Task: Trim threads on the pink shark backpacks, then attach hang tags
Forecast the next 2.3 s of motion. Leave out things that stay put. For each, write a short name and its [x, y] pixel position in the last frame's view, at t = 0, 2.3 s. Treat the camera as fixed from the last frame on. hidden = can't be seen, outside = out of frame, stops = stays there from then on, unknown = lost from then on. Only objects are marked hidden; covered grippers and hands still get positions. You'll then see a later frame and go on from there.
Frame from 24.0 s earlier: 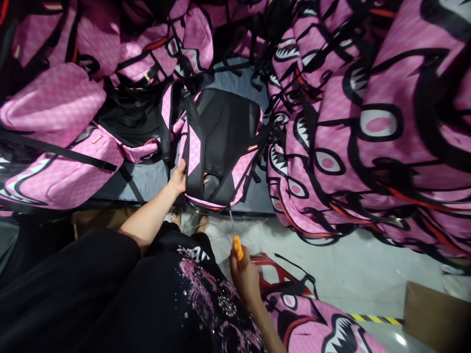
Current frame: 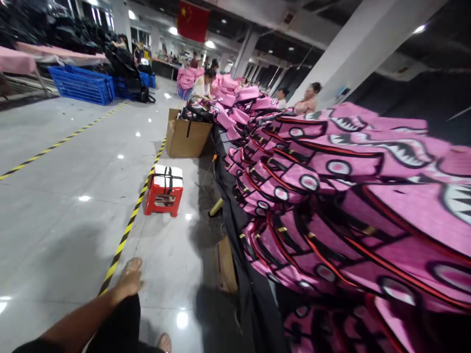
red plastic stool with white cushion: [165, 190] outside

